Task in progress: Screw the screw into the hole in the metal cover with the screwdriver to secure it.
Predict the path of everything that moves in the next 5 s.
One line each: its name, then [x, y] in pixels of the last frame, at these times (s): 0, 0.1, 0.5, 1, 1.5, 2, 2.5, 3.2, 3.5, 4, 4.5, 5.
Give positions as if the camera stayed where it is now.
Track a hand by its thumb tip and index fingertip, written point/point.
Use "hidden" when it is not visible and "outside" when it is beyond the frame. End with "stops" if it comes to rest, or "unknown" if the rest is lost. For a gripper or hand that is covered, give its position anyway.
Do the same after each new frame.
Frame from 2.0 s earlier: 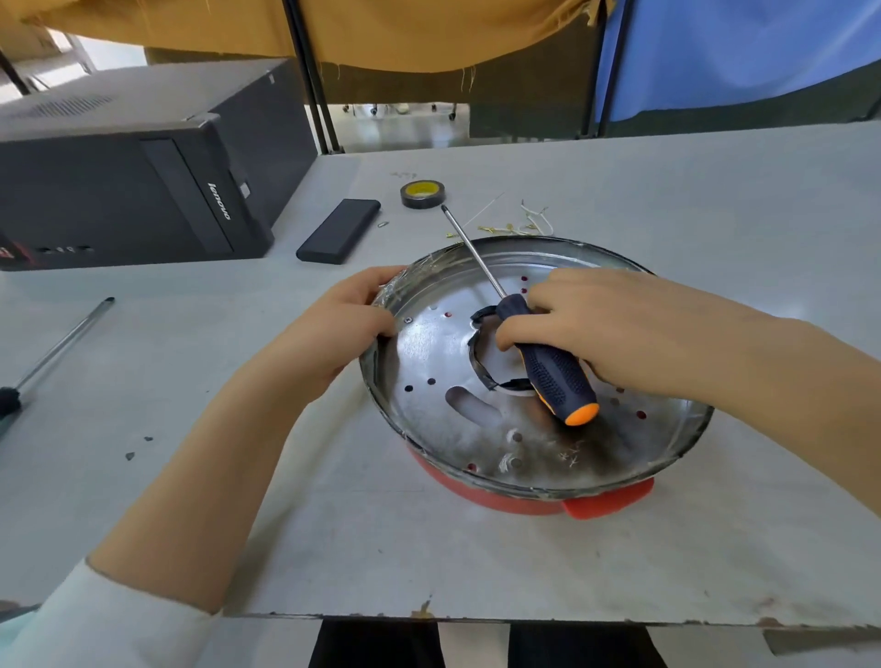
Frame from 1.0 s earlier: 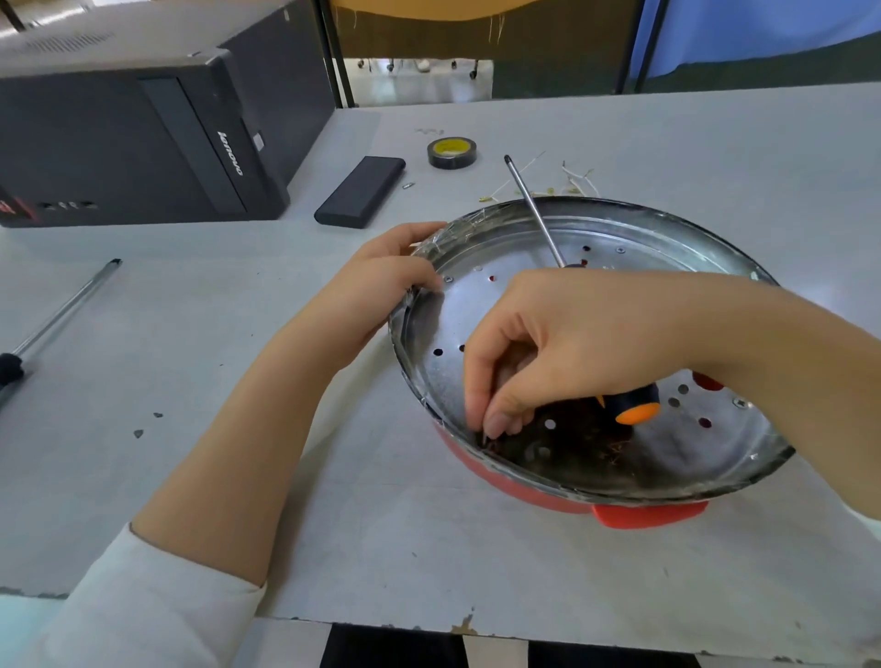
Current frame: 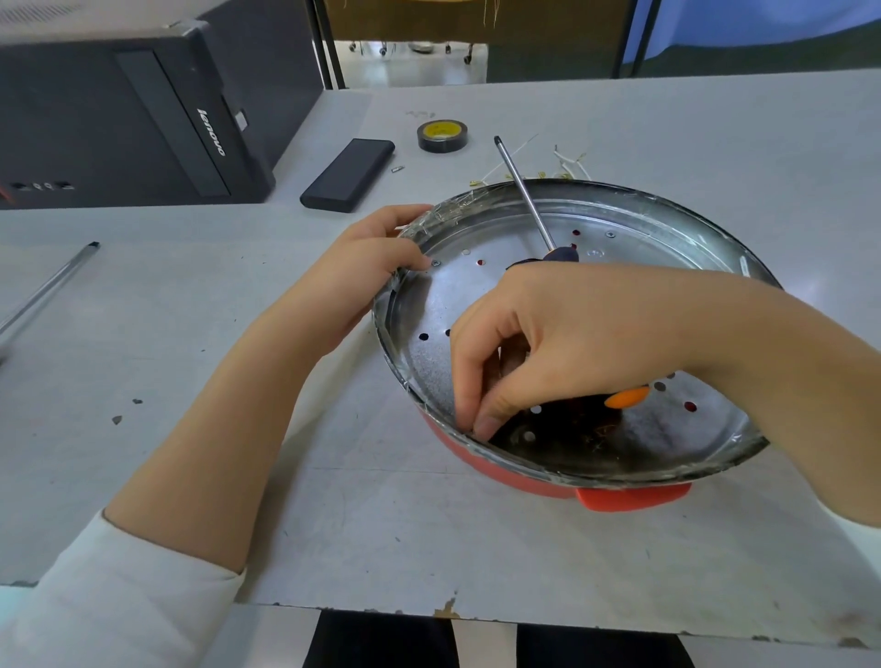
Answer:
navy and orange screwdriver: [563, 256] [563, 256] [563, 256] [563, 256] [563, 256] [563, 256] [563, 256] [563, 256] [563, 256] [598, 322] [678, 35] outside
small silver screw: [475, 418] [476, 417] [477, 415] [476, 429] hidden hidden hidden [477, 432] [468, 387] stops
left hand: [422, 265]/[445, 217] [422, 265]/[447, 217] [423, 264]/[451, 217] [424, 267]/[451, 218] [424, 268]/[451, 219] [422, 268]/[450, 218] [423, 267]/[449, 221] [423, 267]/[451, 220] [421, 270]/[447, 228] [422, 239]/[435, 214] [422, 275]/[455, 229] [433, 239]/[459, 227]
right hand: [458, 437]/[454, 432] [460, 438]/[447, 427] [470, 412]/[467, 414] [465, 421]/[461, 424] [458, 443]/[458, 440] [458, 432]/[458, 433] [458, 439]/[462, 438] [469, 430]/[453, 426] [457, 325]/[433, 332] [624, 308]/[538, 323] [625, 65]/[619, 18] unknown

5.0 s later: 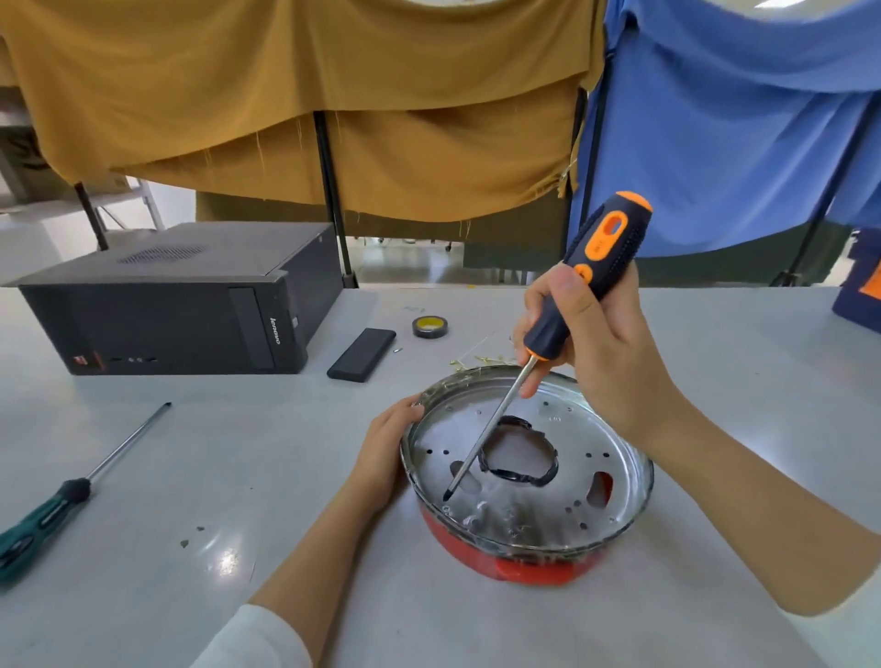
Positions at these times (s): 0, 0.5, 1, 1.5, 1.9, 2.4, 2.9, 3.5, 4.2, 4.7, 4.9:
navy and orange screwdriver: [567, 300] [548, 316] [523, 309] [453, 313] [458, 301] [447, 303] [462, 299] [456, 305] [460, 309] [470, 308] [462, 303]
right hand: [551, 270]/[552, 262] [526, 293]/[535, 281] [493, 292]/[506, 274] [401, 315]/[441, 285] [430, 316]/[425, 264] [426, 324]/[427, 263] [419, 320]/[421, 285] [401, 317]/[435, 268] [447, 343]/[408, 280] [442, 337]/[409, 283] [416, 324]/[439, 283]

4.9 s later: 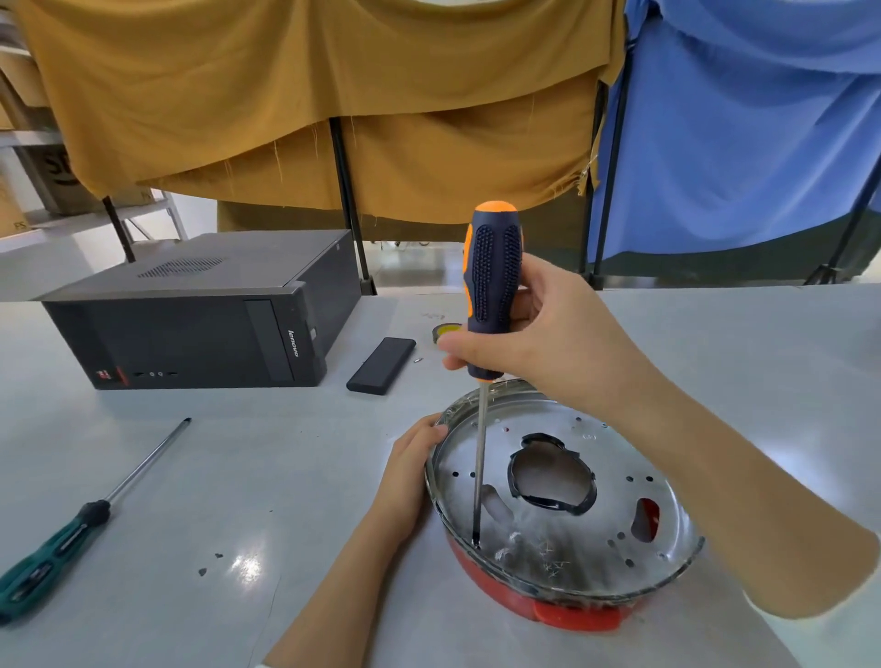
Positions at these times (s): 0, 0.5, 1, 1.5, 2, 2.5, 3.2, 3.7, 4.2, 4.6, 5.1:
left hand: [446, 427]/[465, 424] [442, 428]/[461, 423] [443, 427]/[464, 426] [445, 430]/[466, 430] [448, 429]/[465, 422] [447, 430]/[464, 420] [449, 428]/[466, 417] [443, 430]/[464, 419] [450, 429]/[471, 410] [445, 447]/[468, 409] [451, 452]/[466, 414]
right hand: [442, 344]/[467, 298] [443, 361]/[464, 301] [448, 372]/[464, 313] [462, 367]/[456, 317] [462, 363]/[457, 326] [471, 364]/[454, 311] [458, 366]/[476, 307] [448, 370]/[466, 320] [458, 359]/[473, 310] [486, 360]/[456, 313] [454, 377]/[465, 322]

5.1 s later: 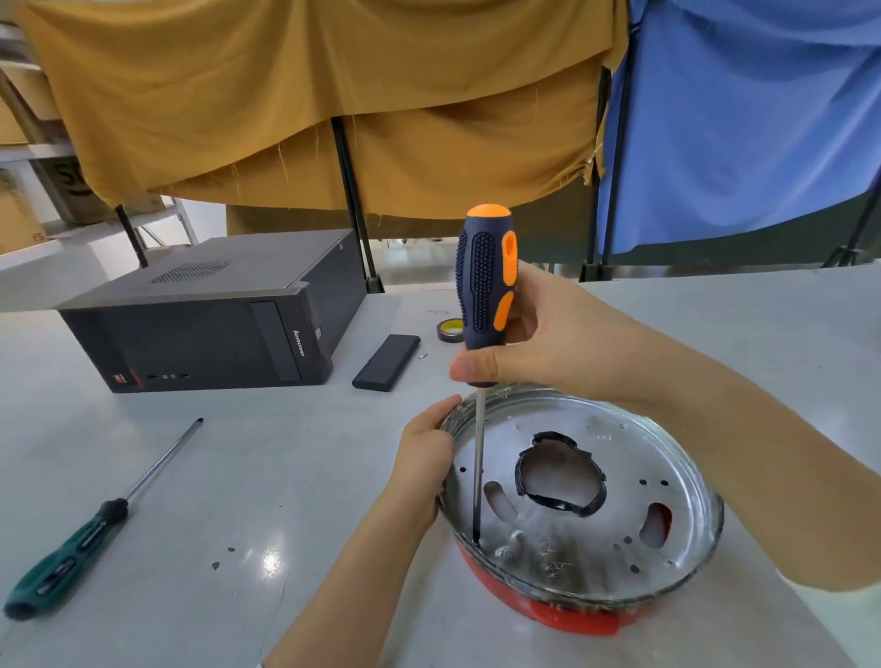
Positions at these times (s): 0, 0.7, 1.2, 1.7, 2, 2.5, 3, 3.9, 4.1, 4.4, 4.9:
navy and orange screwdriver: [483, 322] [476, 313] [484, 314] [471, 314] [460, 328] [472, 324] [476, 323] [470, 328] hidden [483, 324] [480, 302]
left hand: [453, 446]/[468, 408] [451, 454]/[471, 413] [447, 453]/[466, 409] [450, 450]/[465, 406] [452, 449]/[468, 410] [446, 454]/[467, 416] [445, 453]/[463, 428] [446, 453]/[467, 409] [454, 447]/[470, 411] [442, 459]/[465, 417] [450, 447]/[470, 408]
right hand: [445, 372]/[457, 317] [414, 323]/[451, 340] [430, 287]/[471, 300] [413, 286]/[465, 306] [418, 325]/[398, 291] [408, 295]/[443, 301] [417, 285]/[447, 297] [421, 296]/[447, 313] [427, 300]/[433, 321] [441, 270]/[471, 303] [421, 286]/[489, 316]

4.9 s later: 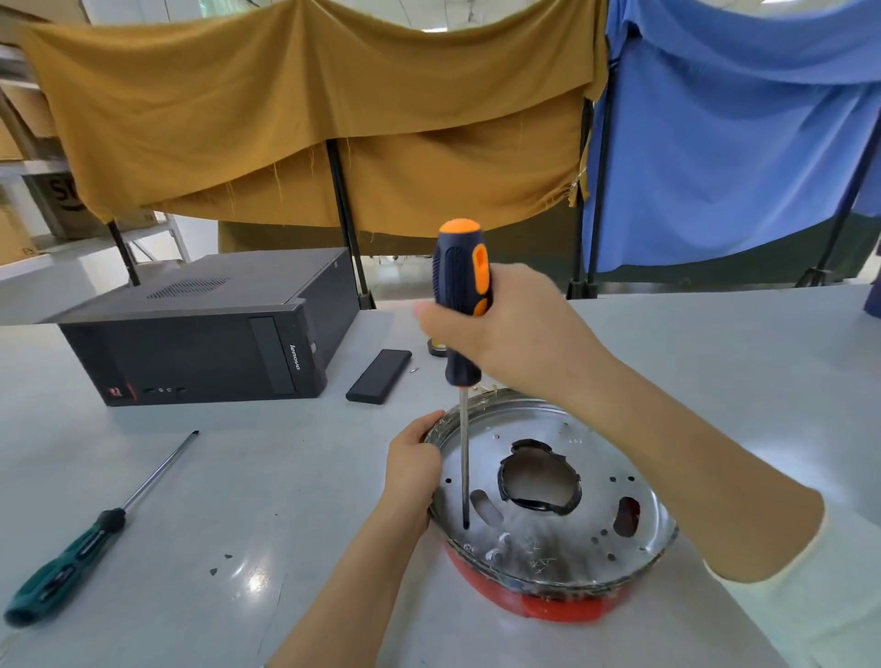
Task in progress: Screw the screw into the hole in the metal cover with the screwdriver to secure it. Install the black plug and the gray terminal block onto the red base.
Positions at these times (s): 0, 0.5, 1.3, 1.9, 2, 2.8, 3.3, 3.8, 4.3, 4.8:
navy and orange screwdriver: [463, 320] [661, 367] [680, 463] [690, 474] [693, 488] stops
round metal cover with red base: [549, 501] [511, 518] [511, 507] [515, 510] [514, 503] [506, 435] [511, 547] [515, 548] [527, 521] [528, 532]
left hand: [441, 455]/[459, 418] [386, 483]/[427, 425] [383, 481]/[419, 422] [389, 482]/[429, 419] [390, 478]/[426, 408] [402, 379]/[418, 394] [416, 473]/[415, 436] [457, 426]/[477, 416] [477, 418]/[494, 412] [469, 421]/[494, 416]
right hand: [415, 305]/[475, 331] [583, 365]/[586, 335] [705, 475]/[656, 454] [667, 424]/[654, 416] [610, 419]/[612, 451] [584, 360]/[547, 385] [600, 494]/[554, 433] [546, 430]/[535, 425] [517, 413]/[501, 393] [509, 422]/[506, 413]

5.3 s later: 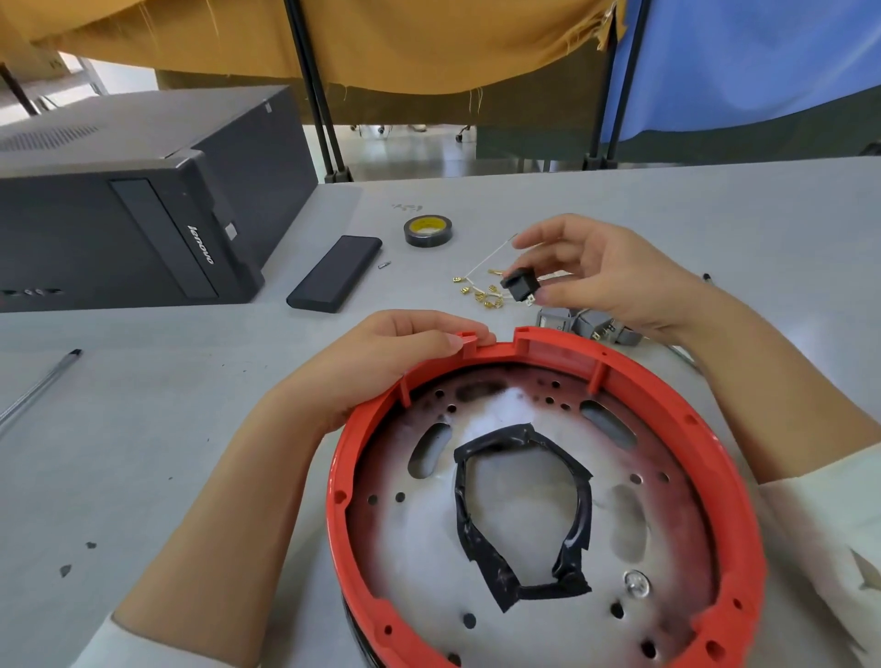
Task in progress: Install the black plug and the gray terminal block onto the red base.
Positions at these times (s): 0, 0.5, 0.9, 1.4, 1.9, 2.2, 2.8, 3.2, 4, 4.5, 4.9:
round metal cover with red base: [540, 510] [540, 510] [540, 510] [540, 510] [540, 510] [540, 510] [540, 510] [540, 510] [551, 543] [560, 554] [498, 536]
black plug socket: [520, 284] [483, 319] [489, 324] [489, 332] [498, 336] [496, 338] [496, 346] [495, 348] [484, 362] [408, 415] hidden
left hand: [459, 344]/[492, 340] [456, 345]/[485, 328] [451, 347]/[483, 320] [452, 344]/[481, 317] [479, 326]/[492, 333] [475, 331]/[487, 333] [501, 337]/[493, 340] [496, 335]/[489, 332] [484, 343]/[468, 351] [473, 355]/[458, 330] [395, 346]/[426, 342]
right hand: [533, 303]/[511, 255] [488, 326]/[469, 300] [493, 327]/[476, 310] [488, 332]/[471, 315] [514, 320]/[482, 314] [506, 321]/[496, 331] [488, 329]/[502, 330] [502, 333]/[508, 330] [535, 341]/[535, 339] [569, 356]/[542, 340] [559, 379]/[550, 332]

